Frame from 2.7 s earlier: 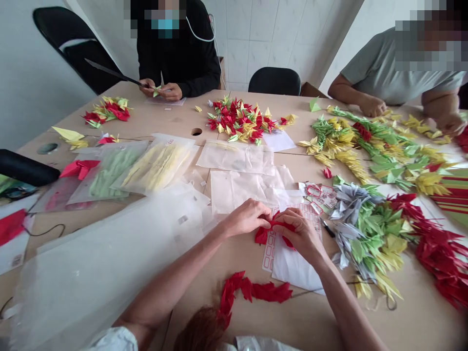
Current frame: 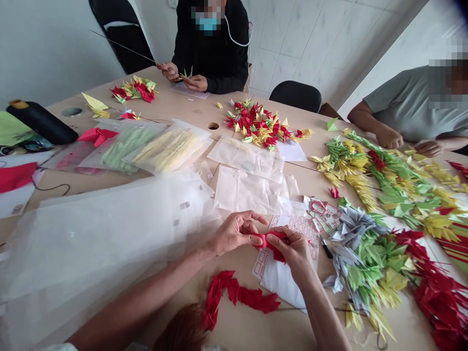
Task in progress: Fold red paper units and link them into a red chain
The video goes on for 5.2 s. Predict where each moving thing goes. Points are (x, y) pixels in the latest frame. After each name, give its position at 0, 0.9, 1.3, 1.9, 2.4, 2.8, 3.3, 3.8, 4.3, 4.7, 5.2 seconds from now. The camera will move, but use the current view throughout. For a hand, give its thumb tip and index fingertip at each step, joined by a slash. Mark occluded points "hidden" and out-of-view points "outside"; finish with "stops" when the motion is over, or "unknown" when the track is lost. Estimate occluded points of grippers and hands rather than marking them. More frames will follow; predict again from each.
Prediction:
string of red folded paper units: (269, 242) (267, 244) (266, 240) (264, 239) (266, 233) (267, 235) (266, 239) (263, 233) (263, 237) stops
left hand: (266, 243)/(267, 226) (262, 242)/(262, 221) (262, 244)/(263, 226) (265, 248)/(263, 227) (263, 232)/(261, 231) (263, 234)/(259, 231) (265, 239)/(263, 233) (256, 226)/(256, 222) (240, 227)/(252, 219) (258, 240)/(257, 238) (261, 239)/(256, 241)
right hand: (267, 238)/(266, 238) (268, 238)/(265, 241) (268, 235)/(264, 238) (267, 236)/(261, 241) (268, 235)/(265, 230) (273, 233)/(270, 241) (270, 232)/(268, 246) (267, 238)/(270, 217) (266, 242)/(263, 238) (266, 240)/(260, 236) (265, 234)/(260, 235)

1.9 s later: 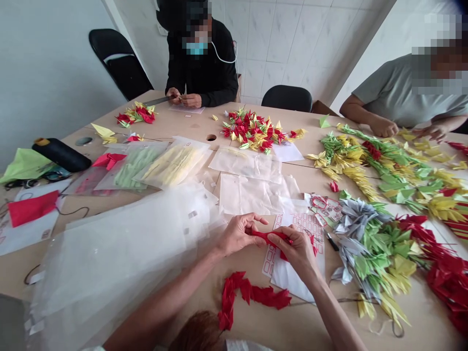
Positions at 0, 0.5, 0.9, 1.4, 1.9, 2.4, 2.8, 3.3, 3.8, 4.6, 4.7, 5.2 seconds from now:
string of red folded paper units: (269, 237) (270, 232) (272, 233) (271, 237) (267, 231) (268, 235) (267, 237) (269, 235) (271, 224) (270, 218) (270, 218) (271, 221)
left hand: (271, 245)/(267, 226) (267, 231)/(265, 230) (267, 232)/(264, 230) (270, 237)/(268, 231) (260, 226)/(260, 222) (246, 229)/(256, 219) (264, 239)/(262, 237) (266, 237)/(261, 240) (265, 226)/(266, 223) (261, 214)/(264, 215) (262, 212)/(264, 213) (261, 228)/(260, 206)
right hand: (271, 234)/(267, 239) (272, 233)/(269, 229) (276, 231)/(275, 239) (274, 230)/(273, 244) (271, 236)/(272, 216) (272, 240)/(269, 237) (271, 238)/(265, 235) (269, 233)/(265, 234) (276, 221)/(272, 222) (269, 206)/(270, 210) (270, 206)/(270, 209) (275, 208)/(275, 210)

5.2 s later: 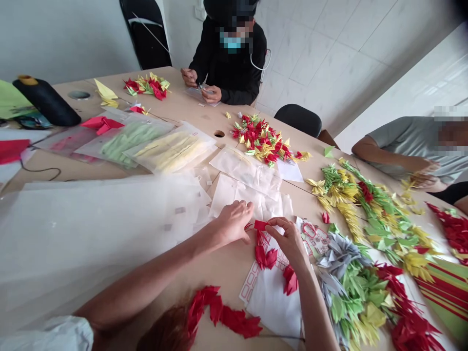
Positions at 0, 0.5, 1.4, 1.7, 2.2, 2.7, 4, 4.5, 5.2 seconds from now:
left hand: (249, 243)/(253, 219) (243, 235)/(240, 227) (249, 229)/(248, 230) (252, 228)/(250, 227) (250, 231)/(247, 232) (246, 241)/(253, 224) (250, 228)/(247, 230) (247, 223)/(255, 214) (242, 228)/(251, 224)
right hand: (268, 226)/(266, 228) (270, 228)/(269, 230) (256, 226)/(256, 229) (258, 226)/(256, 228) (259, 226)/(258, 228) (264, 223)/(263, 226) (258, 224)/(256, 222) (264, 238)/(269, 234) (263, 234)/(262, 233)

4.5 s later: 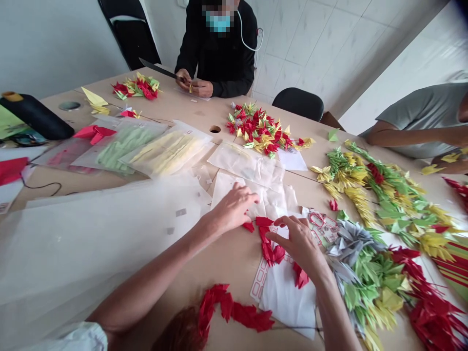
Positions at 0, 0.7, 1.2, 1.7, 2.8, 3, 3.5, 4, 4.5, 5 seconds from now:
string of red folded paper units: (265, 234) (261, 228) (261, 222) (259, 231) (259, 217) (263, 221) (260, 224) (260, 219) (258, 218) (258, 215)
left hand: (250, 219)/(258, 208) (245, 224)/(254, 219) (261, 221)/(260, 224) (258, 230)/(260, 233) (265, 225)/(267, 225) (259, 223)/(261, 222) (259, 228)/(260, 227) (259, 222)/(258, 221) (257, 219)/(258, 223) (256, 217)/(255, 219)
right hand: (268, 231)/(274, 227) (267, 228)/(266, 227) (266, 222)/(265, 217) (265, 223)/(263, 227) (273, 226)/(268, 225) (274, 221)/(267, 223) (266, 221)/(261, 224) (265, 218)/(262, 221) (263, 218)/(261, 220) (269, 232)/(272, 226)

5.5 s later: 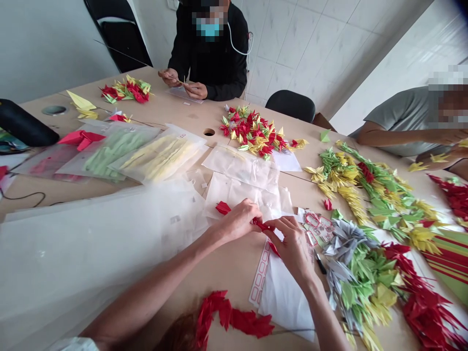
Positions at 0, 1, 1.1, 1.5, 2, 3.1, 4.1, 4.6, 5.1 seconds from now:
string of red folded paper units: (258, 222) (256, 223) (256, 223) (259, 223) (258, 221) (273, 226) (267, 220) stops
left hand: (262, 227)/(260, 231) (257, 226)/(258, 232) (255, 224)/(255, 230) (257, 225)/(253, 230) (256, 221)/(254, 226) (283, 244)/(280, 228) (273, 226)/(272, 227) (271, 232)/(269, 231) (277, 231)/(265, 229)
right hand: (264, 229)/(262, 228) (263, 227)/(262, 230) (270, 227)/(267, 221) (298, 249)/(293, 240) (291, 246)/(289, 252) (315, 215)/(312, 218) (278, 228)/(280, 221) (276, 226)/(278, 232) (272, 223)/(273, 231)

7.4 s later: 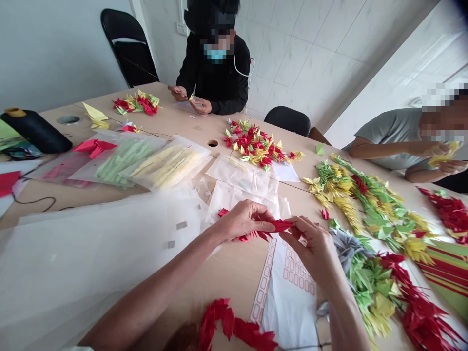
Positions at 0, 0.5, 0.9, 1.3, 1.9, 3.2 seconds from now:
string of red folded paper units: (263, 228) (265, 229) (270, 201) (286, 179) (294, 161) (296, 256)
left hand: (280, 230)/(275, 229) (274, 199)/(284, 199) (252, 186)/(275, 200) (256, 195)/(275, 192) (268, 217)/(257, 170) (324, 260)/(312, 229)
right hand: (283, 232)/(285, 234) (332, 202)/(322, 201) (415, 58)/(389, 59) unknown

